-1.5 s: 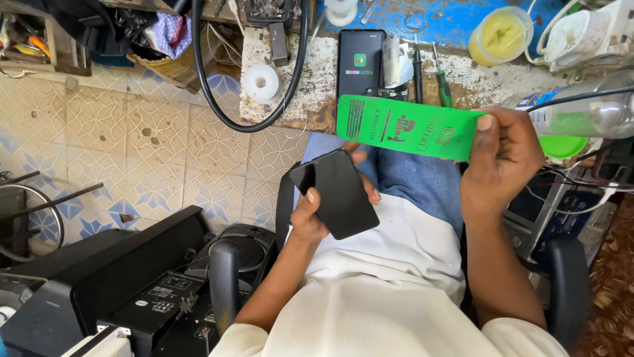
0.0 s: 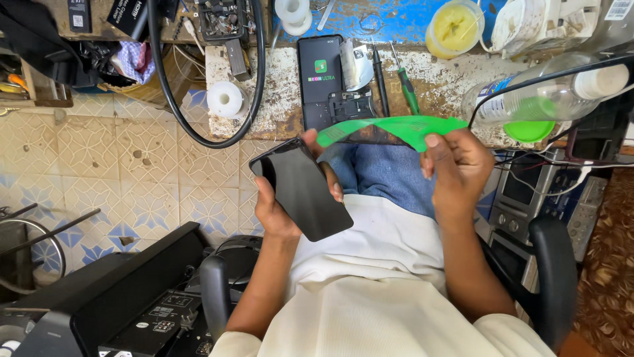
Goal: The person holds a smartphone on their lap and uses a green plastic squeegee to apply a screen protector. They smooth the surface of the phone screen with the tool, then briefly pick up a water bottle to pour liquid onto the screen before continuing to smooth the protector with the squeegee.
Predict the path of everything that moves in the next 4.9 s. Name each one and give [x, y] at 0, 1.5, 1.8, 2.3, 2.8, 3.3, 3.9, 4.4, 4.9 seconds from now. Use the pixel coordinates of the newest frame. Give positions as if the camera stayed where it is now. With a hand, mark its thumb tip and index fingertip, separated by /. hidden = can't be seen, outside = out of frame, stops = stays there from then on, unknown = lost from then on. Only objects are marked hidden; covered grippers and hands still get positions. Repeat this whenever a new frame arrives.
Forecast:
black smartphone with exposed back: [301, 189] [320, 194] [288, 178] [288, 174] [293, 182] [327, 198] [336, 204] [340, 205] [334, 209]
green printed plastic sheet: [393, 127] [379, 91] [369, 118] [367, 139] [381, 163] [407, 212] [455, 117] [439, 154] [364, 240]
left hand: [252, 184]/[318, 136] [322, 198]/[351, 152] [259, 186]/[294, 113] [267, 178]/[312, 120] [279, 185]/[323, 132] [326, 196]/[365, 164] [294, 166]/[380, 177] [306, 163]/[380, 192] [330, 166]/[375, 156]
right hand: [434, 142]/[426, 147] [389, 161]/[395, 160] [388, 179]/[392, 175] [394, 192]/[396, 186] [476, 175]/[419, 204] [379, 175]/[379, 161] [384, 168]/[382, 171] [367, 179]/[369, 165] [358, 176]/[362, 170]

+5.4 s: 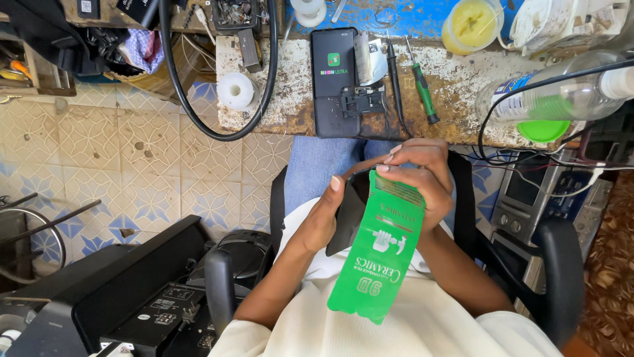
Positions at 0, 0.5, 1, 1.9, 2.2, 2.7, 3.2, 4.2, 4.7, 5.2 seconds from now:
black smartphone with exposed back: [349, 210] [351, 211] [352, 214] [359, 221] [358, 222] [349, 207] [342, 198] [344, 201] [333, 194] [352, 195]
green printed plastic sheet: [380, 246] [385, 251] [393, 250] [418, 253] [413, 255] [424, 212] [417, 105] [419, 125] [422, 139] [379, 144]
left hand: [355, 176]/[391, 154] [344, 187]/[395, 167] [345, 184]/[384, 159] [356, 187]/[394, 169] [358, 187]/[394, 173] [333, 169]/[386, 187] [320, 166]/[379, 172] [353, 185]/[376, 194] [341, 186]/[359, 152] [377, 240]/[381, 165]
right hand: [378, 181]/[375, 174] [377, 180]/[377, 176] [366, 203]/[379, 175] [364, 226]/[381, 178] [362, 226]/[377, 179] [383, 178]/[385, 160] [400, 139]/[377, 135] [482, 113]/[480, 103] [473, 134]/[465, 128] [415, 153]/[414, 145]

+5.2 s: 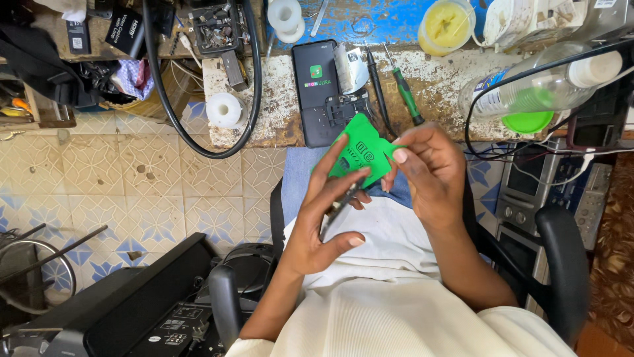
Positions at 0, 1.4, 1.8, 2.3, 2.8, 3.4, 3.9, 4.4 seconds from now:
black smartphone with exposed back: [339, 206] [366, 218] [362, 217] [351, 217] [328, 228] [316, 224] [300, 208] [326, 205]
green printed plastic sheet: [363, 154] [350, 160] [341, 160] [367, 160] [388, 172] [374, 207] [400, 194] [354, 78]
left hand: [365, 248]/[365, 175] [386, 236]/[378, 175] [388, 229]/[373, 175] [380, 235]/[366, 173] [324, 239]/[364, 172] [305, 203]/[361, 201] [257, 177]/[334, 164] [289, 176]/[351, 160]
right hand: [399, 159]/[398, 151] [390, 163]/[397, 142] [394, 160]/[400, 153] [393, 168]/[400, 151] [431, 135]/[420, 134] [380, 159]/[372, 160] [400, 147]/[400, 141] [363, 147]/[350, 156]

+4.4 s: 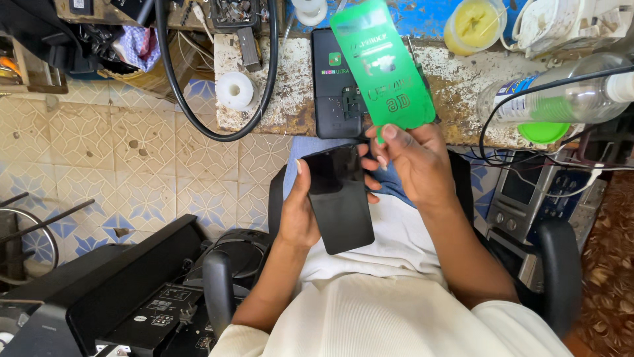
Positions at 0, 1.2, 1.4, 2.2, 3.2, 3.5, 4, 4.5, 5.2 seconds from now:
black smartphone with exposed back: [338, 198] [348, 203] [349, 204] [349, 211] [348, 211] [349, 212] [346, 208] [343, 199] [352, 204]
green printed plastic sheet: [383, 67] [393, 91] [405, 102] [432, 114] [445, 106] [448, 110] [442, 107] [437, 117] [388, 166]
left hand: [303, 165]/[367, 154] [312, 193]/[351, 166] [315, 196]/[353, 168] [310, 209]/[360, 159] [308, 197]/[359, 158] [312, 197]/[364, 161] [307, 192]/[364, 158] [315, 174]/[349, 157] [323, 171]/[350, 166]
right hand: [384, 141]/[369, 149] [361, 162]/[373, 158] [356, 163]/[363, 166] [367, 162]/[372, 179] [370, 169]/[377, 188] [372, 172]/[378, 185] [374, 172]/[376, 181] [370, 170]/[377, 165] [364, 172]/[366, 184]

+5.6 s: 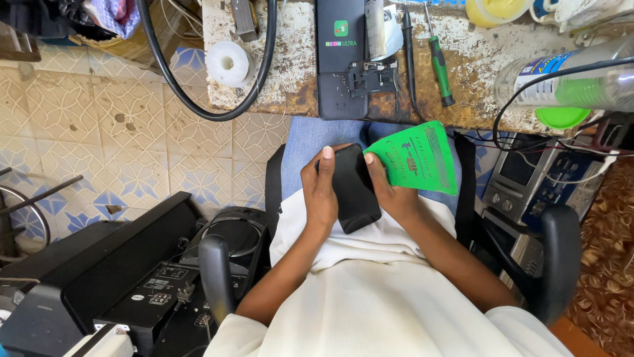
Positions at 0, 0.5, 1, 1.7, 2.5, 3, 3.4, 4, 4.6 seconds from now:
black smartphone with exposed back: [355, 188] [354, 192] [355, 192] [356, 195] [360, 203] [335, 193] [333, 180] [336, 190] [336, 192]
green printed plastic sheet: [414, 158] [386, 179] [389, 178] [389, 159] [451, 141] [432, 135] [402, 149] [405, 161] [432, 48]
left hand: [326, 152]/[353, 150] [328, 157]/[356, 156] [328, 156]/[355, 153] [330, 159]/[357, 158] [330, 156]/[366, 161] [308, 172]/[341, 130] [362, 207]/[378, 127] [339, 180]/[362, 115] [341, 185]/[365, 148]
right hand: [368, 163]/[374, 175] [370, 158]/[370, 166] [368, 165]/[372, 177] [373, 164]/[380, 185] [392, 168]/[397, 194] [390, 195]/[395, 209] [383, 209]/[382, 211] [470, 146]/[487, 98] [411, 130]/[408, 133]

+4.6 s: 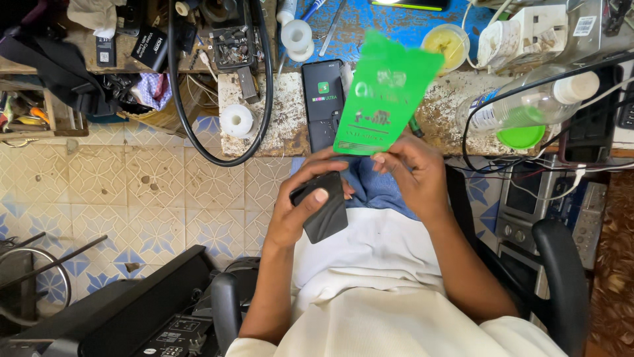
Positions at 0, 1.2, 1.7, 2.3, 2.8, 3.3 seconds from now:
black smartphone with exposed back: [321, 207] [315, 212] [320, 223] [331, 224] [331, 225] [333, 220]
green printed plastic sheet: [385, 96] [386, 132] [373, 155] [426, 151] [409, 152] [413, 162]
left hand: [323, 200]/[342, 172] [322, 202]/[342, 180] [315, 219]/[345, 186] [277, 192]/[337, 173] [278, 196]/[336, 177] [282, 204]/[333, 178]
right hand: [381, 157]/[379, 160] [451, 116]/[436, 114] [407, 132]/[403, 121] [354, 183]/[359, 185] [353, 187]/[355, 188] [347, 187]/[354, 175]

